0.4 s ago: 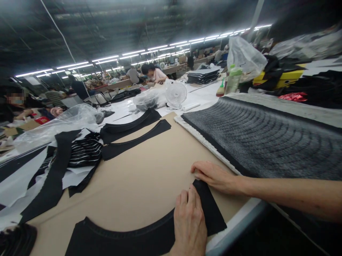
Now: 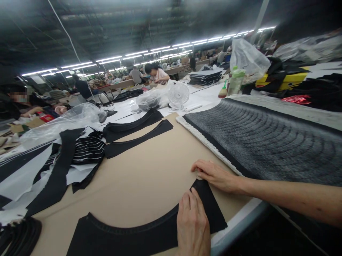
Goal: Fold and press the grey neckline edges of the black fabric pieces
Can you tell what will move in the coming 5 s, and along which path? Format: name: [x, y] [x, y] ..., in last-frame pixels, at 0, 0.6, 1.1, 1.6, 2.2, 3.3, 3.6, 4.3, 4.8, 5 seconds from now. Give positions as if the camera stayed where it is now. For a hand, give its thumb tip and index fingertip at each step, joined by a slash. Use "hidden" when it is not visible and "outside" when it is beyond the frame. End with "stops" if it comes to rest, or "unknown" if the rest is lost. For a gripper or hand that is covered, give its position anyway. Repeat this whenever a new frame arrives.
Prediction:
black curved fabric panel with black-trimmed neckline: [147, 238] [148, 238] [148, 238] [143, 243] [137, 255] outside [146, 249] [148, 243] [151, 240] [152, 240]
left hand: [193, 208]/[194, 190] [196, 214]/[195, 195] [194, 214]/[195, 195] [188, 193]/[185, 178] [185, 197]/[191, 197] [177, 193]/[185, 197] [188, 201]/[195, 194] [191, 213]/[197, 191] stops
right hand: [197, 174]/[193, 174] [197, 182]/[194, 172] [205, 185]/[199, 178] [201, 191]/[201, 187] [196, 200]/[195, 203] [204, 206]/[201, 211] [208, 196]/[205, 198] [207, 192]/[199, 195] [211, 195]/[200, 195] [213, 196]/[201, 195]

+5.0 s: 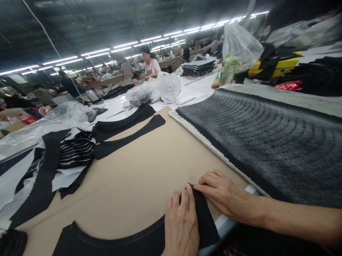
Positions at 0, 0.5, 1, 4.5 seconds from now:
black curved fabric panel with black-trimmed neckline: [142, 242] [140, 245] outside [106, 190]
left hand: [183, 209]/[189, 186] [186, 201]/[191, 185] [175, 205]/[180, 186] [74, 191]/[69, 193]
right hand: [205, 191]/[193, 191] [206, 195]/[195, 193] [209, 194]/[193, 192] [166, 155]/[165, 160]

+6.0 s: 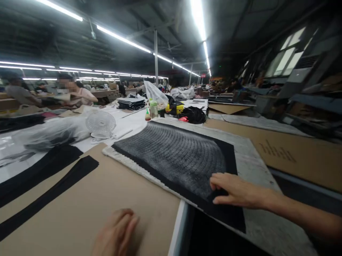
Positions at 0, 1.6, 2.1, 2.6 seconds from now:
black curved fabric panel with grey neckline edge: [228, 165] [251, 155] [308, 107] [201, 136]
left hand: [149, 221]/[152, 215] [202, 220]/[210, 204] [207, 221]/[210, 206] [158, 216]/[156, 191]
right hand: [215, 200]/[216, 191] [258, 145]/[258, 154] outside/[330, 89] [193, 123]/[195, 129]

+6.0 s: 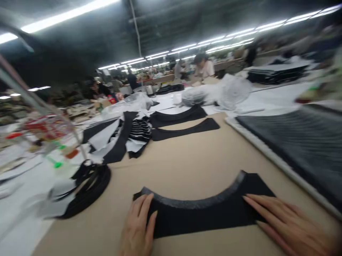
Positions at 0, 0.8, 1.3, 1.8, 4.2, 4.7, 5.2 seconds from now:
black curved fabric panel with grey neckline edge: [200, 215] [208, 215] stops
narrow black fabric strip: hidden hidden [87, 172] [142, 178] hidden [204, 248] outside
white curved paper piece: [58, 199] [58, 199] [58, 199] [88, 209] [97, 186] stops
left hand: [152, 212]/[152, 196] [114, 194]/[118, 188] [98, 173]/[96, 173] [145, 186]/[151, 186] unknown

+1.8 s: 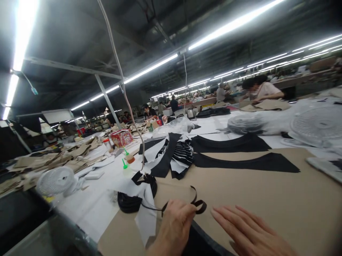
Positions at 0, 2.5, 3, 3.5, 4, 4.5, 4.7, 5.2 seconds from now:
narrow black fabric strip: [190, 205] hidden outside outside outside outside outside outside
white curved paper piece: [146, 215] [149, 195] stops

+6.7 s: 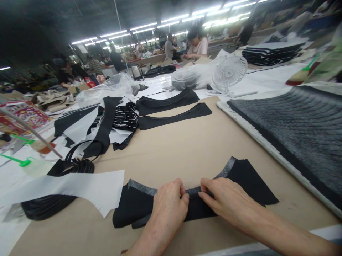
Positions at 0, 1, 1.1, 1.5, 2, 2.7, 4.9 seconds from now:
black curved fabric panel with grey neckline edge: [194, 205] [194, 205] [194, 205] [194, 204] [199, 205] [200, 199] [215, 199]
narrow black fabric strip: [194, 196] [193, 195] [193, 195] [193, 193] [196, 192] [196, 196] [205, 195]
left hand: [184, 196]/[184, 198] [184, 195]/[184, 197] [183, 195]/[184, 197] [184, 195]/[182, 192] [191, 201]/[199, 204] [188, 211]/[199, 198] unknown
right hand: [204, 189]/[206, 197] [203, 189]/[206, 196] [203, 189]/[206, 196] [203, 190]/[204, 193] [205, 190]/[207, 193] [232, 181]/[233, 184] [233, 170]/[236, 170]

